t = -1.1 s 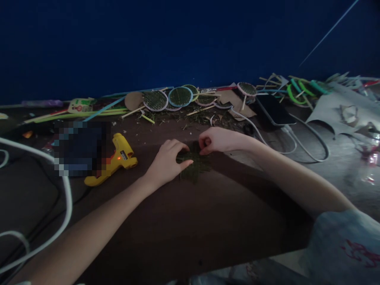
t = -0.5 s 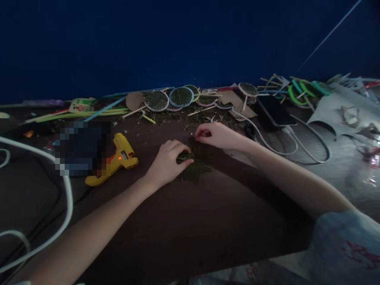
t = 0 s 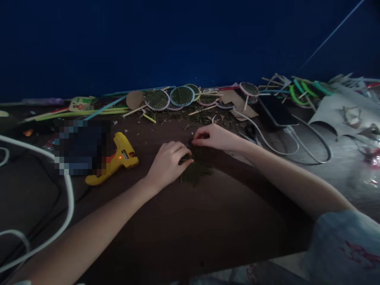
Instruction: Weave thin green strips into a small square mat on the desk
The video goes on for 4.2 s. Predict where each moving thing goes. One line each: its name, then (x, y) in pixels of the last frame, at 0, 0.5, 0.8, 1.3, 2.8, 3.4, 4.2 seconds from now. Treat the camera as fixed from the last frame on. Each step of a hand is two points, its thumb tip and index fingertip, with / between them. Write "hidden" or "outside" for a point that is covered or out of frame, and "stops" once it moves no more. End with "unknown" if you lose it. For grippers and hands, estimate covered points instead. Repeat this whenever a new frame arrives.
thin green strip: (193, 149) (194, 150) (194, 151) (194, 151) (199, 154) hidden hidden
left hand: (192, 160)/(189, 157) (193, 160)/(194, 158) (193, 160)/(193, 159) (194, 160)/(194, 160) (190, 158)/(190, 156) (188, 158)/(188, 158) (175, 148)/(183, 150)
right hand: (193, 144)/(195, 145) (198, 147)/(196, 147) (198, 146)/(196, 147) (196, 146)/(195, 145) (202, 157)/(206, 151) (206, 124)/(209, 124) (204, 118)/(207, 111)

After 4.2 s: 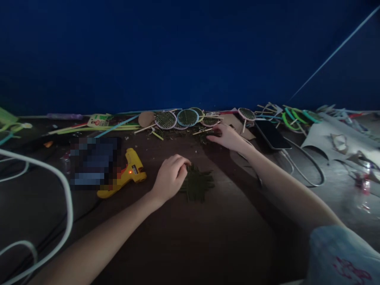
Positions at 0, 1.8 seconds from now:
right hand: (208, 138)/(211, 132) (233, 135)/(227, 131)

